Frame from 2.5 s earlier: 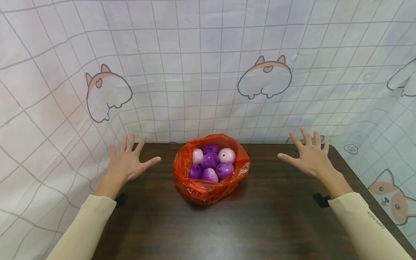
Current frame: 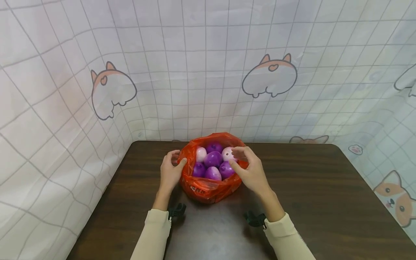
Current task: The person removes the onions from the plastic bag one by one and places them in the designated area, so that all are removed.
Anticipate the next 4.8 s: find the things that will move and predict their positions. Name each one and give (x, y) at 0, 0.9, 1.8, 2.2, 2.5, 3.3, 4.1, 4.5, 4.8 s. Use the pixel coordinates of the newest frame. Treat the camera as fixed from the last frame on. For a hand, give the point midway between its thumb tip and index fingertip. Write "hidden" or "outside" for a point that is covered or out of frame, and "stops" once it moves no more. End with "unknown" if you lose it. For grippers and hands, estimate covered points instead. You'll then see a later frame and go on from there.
right hand: (229, 155) (207, 162) (210, 169) (210, 173) (210, 175) (211, 174) (210, 173) (211, 171) (212, 167)

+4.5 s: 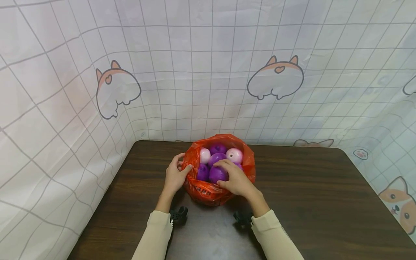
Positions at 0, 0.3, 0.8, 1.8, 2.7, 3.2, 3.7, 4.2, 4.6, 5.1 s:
purple onion: (218, 175) (219, 171) (223, 164) (242, 151) (260, 147) (267, 147) (272, 150) (273, 160) (274, 164) (274, 164)
right hand: (215, 172) (216, 169) (219, 161) (240, 149) (258, 144) (267, 144) (272, 147) (272, 156) (273, 159) (273, 159)

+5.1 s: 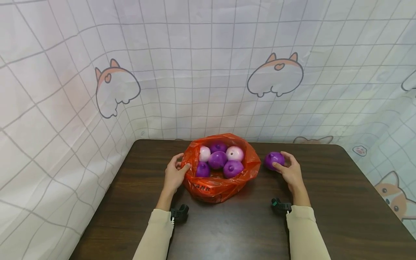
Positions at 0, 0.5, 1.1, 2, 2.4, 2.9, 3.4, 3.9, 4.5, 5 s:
purple onion: (274, 161) (275, 157) (274, 154) stops
right hand: (273, 156) (275, 152) (275, 150) (274, 149) (275, 149) (284, 151) (273, 143) (249, 140) (227, 153) (228, 158)

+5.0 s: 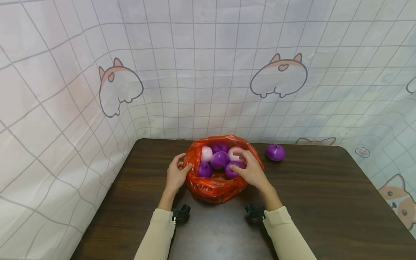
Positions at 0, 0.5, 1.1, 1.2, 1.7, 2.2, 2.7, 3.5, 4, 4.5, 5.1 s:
purple onion: (234, 170) (235, 170) (234, 171) (234, 171) (233, 171) (235, 169) (236, 166) (239, 161) (245, 157) (254, 154) (265, 149)
right hand: (230, 159) (230, 164) (229, 167) (229, 167) (229, 168) (230, 165) (231, 163) (235, 159) (242, 154) (250, 150) (262, 147)

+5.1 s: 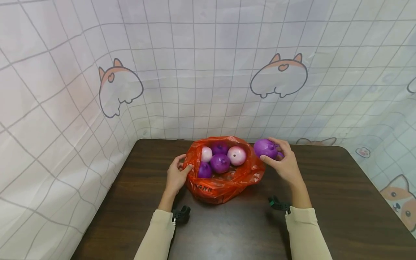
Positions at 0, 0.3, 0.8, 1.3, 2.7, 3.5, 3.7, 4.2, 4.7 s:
purple onion: (265, 149) (272, 148) (280, 147) (289, 152) (297, 159) (297, 156) stops
right hand: (263, 147) (269, 146) (277, 144) (283, 148) (290, 154) (290, 152) stops

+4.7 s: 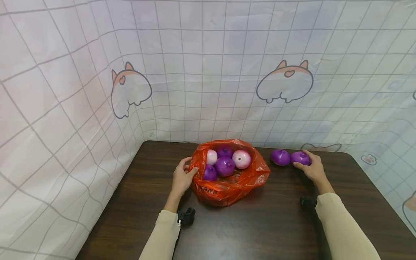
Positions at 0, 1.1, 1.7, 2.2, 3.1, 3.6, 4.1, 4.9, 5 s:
right hand: (295, 154) (300, 150) (255, 152) (228, 157) (221, 172) (218, 178) (216, 181) (212, 188) (212, 189)

